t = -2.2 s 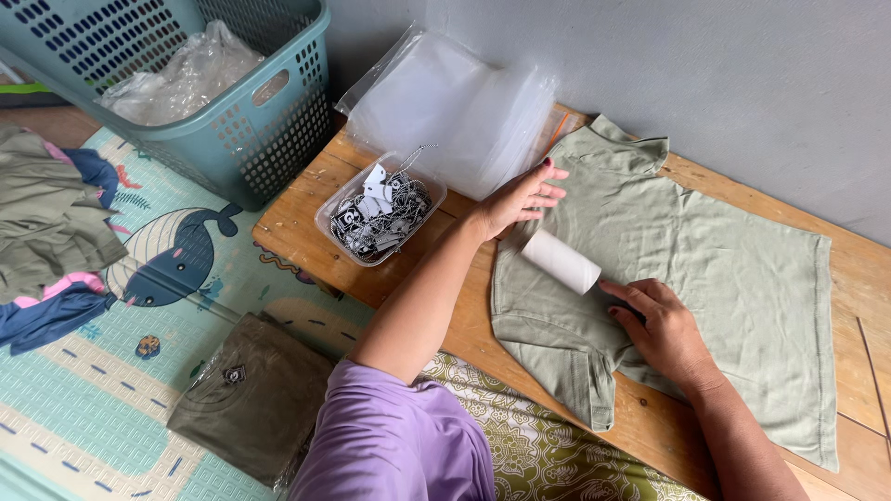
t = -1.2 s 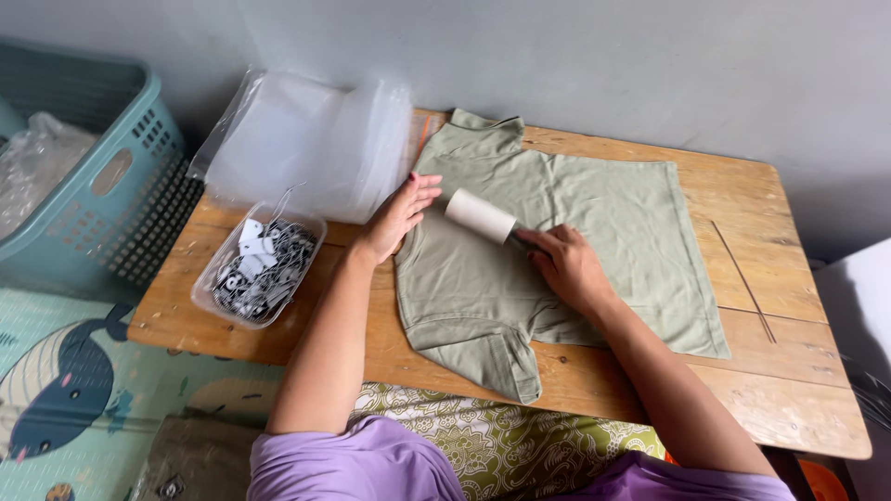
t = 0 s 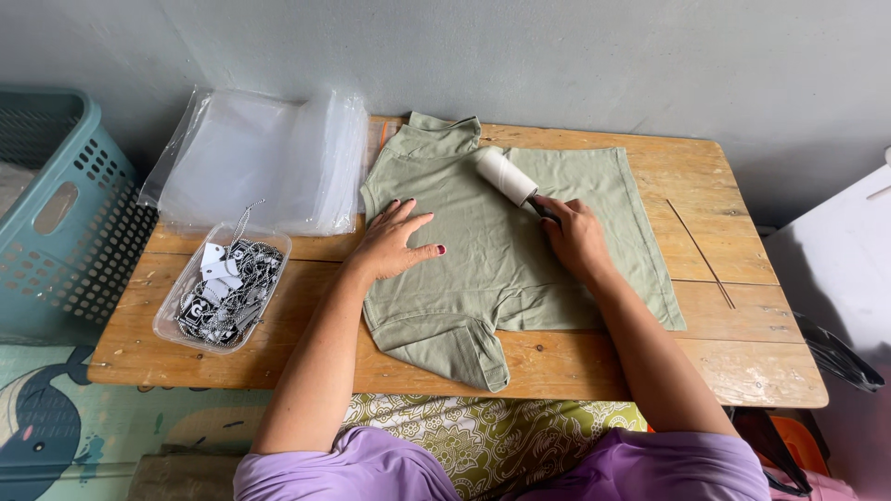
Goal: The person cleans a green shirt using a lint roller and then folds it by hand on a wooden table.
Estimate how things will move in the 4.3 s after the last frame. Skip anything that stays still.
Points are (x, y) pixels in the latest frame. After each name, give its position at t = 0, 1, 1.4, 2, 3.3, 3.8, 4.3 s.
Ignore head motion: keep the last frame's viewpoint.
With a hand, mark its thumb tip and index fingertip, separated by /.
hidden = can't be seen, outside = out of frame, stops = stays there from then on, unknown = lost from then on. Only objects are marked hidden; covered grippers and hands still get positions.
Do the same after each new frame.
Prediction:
white lint roller: (511, 180) (534, 180) (598, 168) (557, 216) (645, 261) (666, 289) (625, 285)
right hand: (544, 221)/(539, 199) (565, 219)/(559, 197) (612, 208)/(612, 188) (590, 261)/(582, 239) (653, 323)/(654, 294) (675, 358)/(677, 324) (646, 357)/(647, 321)

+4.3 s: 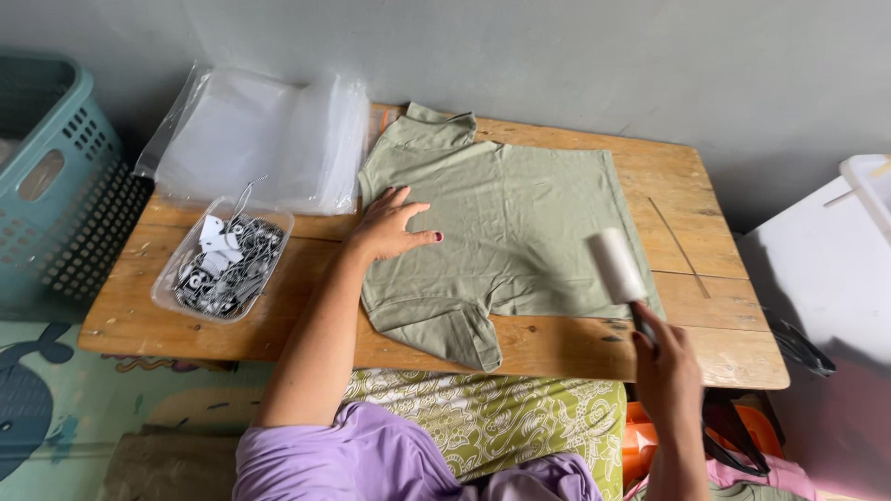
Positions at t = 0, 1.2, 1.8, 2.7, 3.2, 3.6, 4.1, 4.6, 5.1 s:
white lint roller: (620, 271) (482, 317) (465, 394) (423, 277) (434, 278) (425, 283) (434, 292) (468, 332) (474, 347)
left hand: (439, 236)/(427, 205) (460, 251)/(464, 251) (430, 258)/(434, 240) (420, 234)/(423, 203) (423, 236)/(423, 222) (438, 223)/(426, 216) (437, 218)/(424, 212) (460, 244)/(454, 248) (445, 225)/(447, 214)
right hand: (637, 339)/(639, 305) (538, 354)/(526, 332) (525, 393)/(503, 385) (483, 293)/(464, 276) (488, 294)/(471, 277) (485, 301)/(466, 283) (496, 306)/(476, 290) (521, 318)/(498, 315) (525, 326)/(500, 325)

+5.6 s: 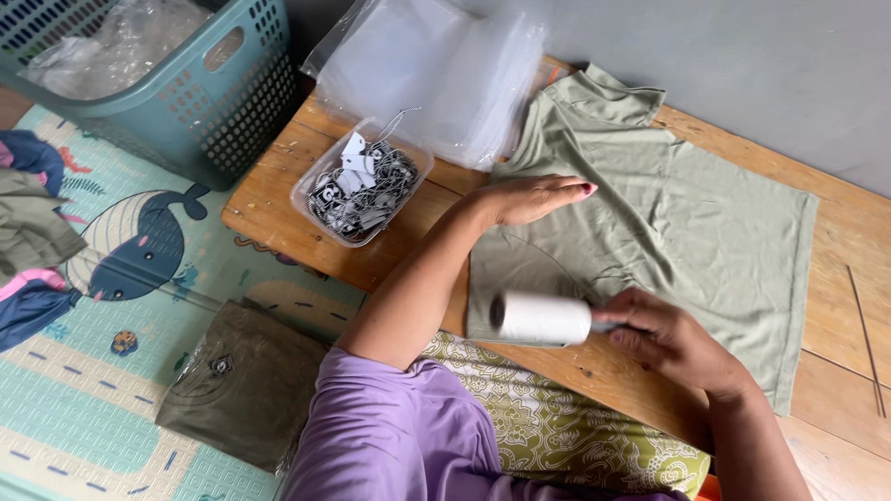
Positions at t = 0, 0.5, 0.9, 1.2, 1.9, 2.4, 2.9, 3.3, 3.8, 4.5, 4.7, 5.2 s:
white lint roller: (547, 319) (509, 330) (512, 318) (505, 297) (641, 260) (621, 207) (567, 207) (536, 210) (511, 262) (588, 199) (762, 146) (809, 233)
light green T-shirt: (647, 234) (648, 229) (648, 230) (648, 232) (637, 228) (639, 245) (636, 250) (636, 250) (636, 250) (636, 250) (636, 250) (659, 269)
left hand: (586, 190)/(594, 190) (577, 179)/(591, 186) (577, 175)/(590, 178) (577, 157)/(588, 175) (589, 283)/(600, 203) (616, 436)/(662, 395) (469, 67)/(535, 53) (530, 87)/(551, 90) (561, 134)/(562, 127) (546, 113)/(550, 111) (569, 147)/(569, 149) (592, 304)/(611, 253)
right hand: (608, 336)/(589, 316) (576, 340)/(553, 321) (581, 332)/(561, 316) (574, 325)/(559, 310) (693, 310)/(680, 282) (656, 266)/(651, 235) (613, 260)/(610, 231) (590, 253)/(580, 231) (569, 286)/(556, 268) (637, 246)/(632, 236) (782, 223)/(779, 189) (812, 289)/(818, 268)

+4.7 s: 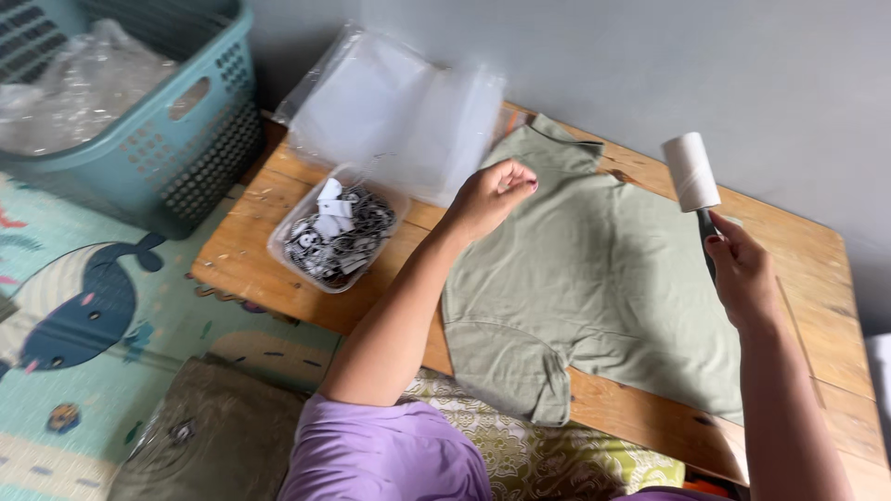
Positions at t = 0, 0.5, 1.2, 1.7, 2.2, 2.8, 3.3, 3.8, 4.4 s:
white lint roller: (692, 180) (737, 251) (556, 173) (526, 215) (526, 232) (533, 189) (573, 159) (609, 160) (575, 176)
light green T-shirt: (592, 276) (621, 292) (608, 282) (614, 275) (614, 273) (615, 276) (615, 280) (616, 289) (615, 293)
left hand: (533, 186)/(533, 187) (564, 329)/(576, 279) (562, 332)/(566, 289) (574, 367)/(577, 335) (574, 387)/(568, 355) (574, 389)/(571, 357) (582, 344)/(592, 316) (552, 272)/(537, 251) (552, 308)/(531, 301)
right hand: (717, 244)/(710, 215) (747, 300)/(749, 282) (595, 217)/(588, 193) (578, 232)/(563, 219) (578, 244)/(559, 231) (584, 223)/(568, 200) (610, 204)/(606, 181) (638, 202)/(633, 185) (605, 210)/(603, 192)

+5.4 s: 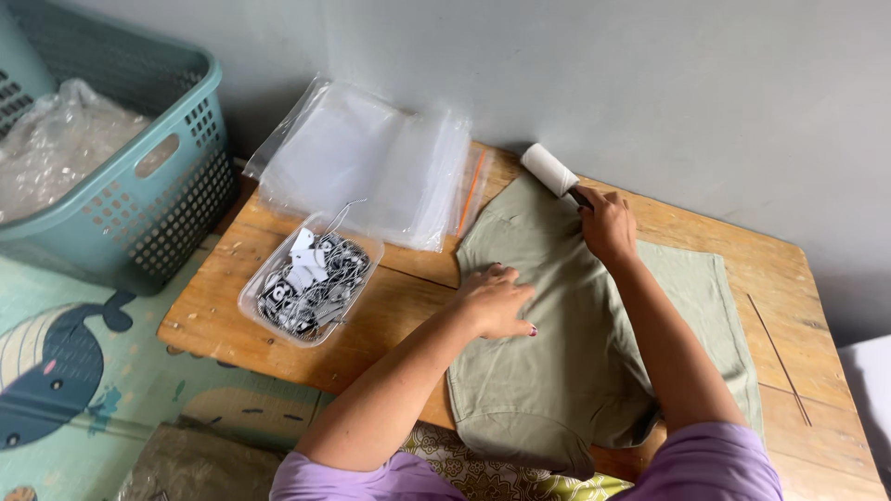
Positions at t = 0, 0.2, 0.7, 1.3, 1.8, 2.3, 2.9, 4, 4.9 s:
white lint roller: (554, 174) (557, 199) (651, 241) (653, 252) (705, 300) (716, 358) (694, 433) (774, 387) (754, 283)
light green T-shirt: (592, 327) (590, 326) (587, 332) (580, 334) (585, 334) (586, 336) (591, 341) (600, 347) (606, 338)
left hand: (533, 327)/(530, 296) (534, 317)/(528, 270) (500, 263)/(506, 215) (494, 263)/(500, 213) (507, 277)/(508, 246) (526, 295)/(519, 262) (547, 315)/(534, 272) (552, 328)/(539, 281) (555, 333)/(540, 288)
right hand: (584, 210)/(578, 188) (593, 239)/(588, 213) (675, 286)/(673, 263) (678, 307)/(677, 280) (727, 364)/(727, 338) (731, 436)/(733, 406) outside/(723, 483) (766, 444)/(783, 422) (750, 328)/(762, 305)

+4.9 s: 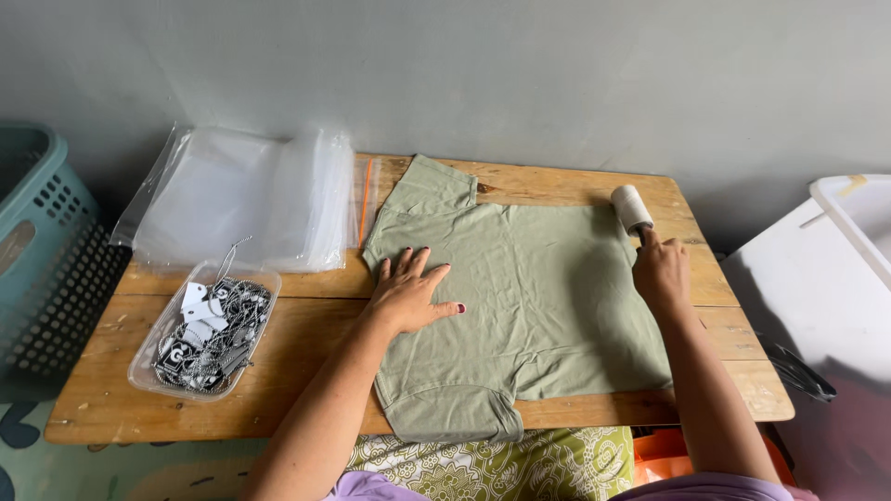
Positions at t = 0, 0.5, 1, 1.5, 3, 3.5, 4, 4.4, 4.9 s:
white lint roller: (633, 213) (495, 208) (492, 196) (534, 201) (603, 320) (494, 429) (446, 436) (480, 453) (677, 298)
light green T-shirt: (510, 296) (508, 296) (507, 295) (505, 297) (515, 282) (514, 274) (511, 276) (509, 277) (511, 289)
left hand: (463, 305)/(446, 268) (459, 306)/(443, 268) (435, 267)/(406, 217) (434, 278)/(412, 225) (489, 298)/(491, 258) (486, 282)/(487, 248) (469, 272)/(469, 266) (474, 303)/(467, 269) (482, 317)/(460, 308)
right hand: (641, 253)/(644, 231) (537, 239)/(520, 220) (528, 234)/(516, 212) (565, 240)/(555, 217) (646, 377)/(637, 351) (559, 429)/(534, 417) (511, 428)/(485, 421) (552, 452)/(525, 441) (702, 353)/(703, 329)

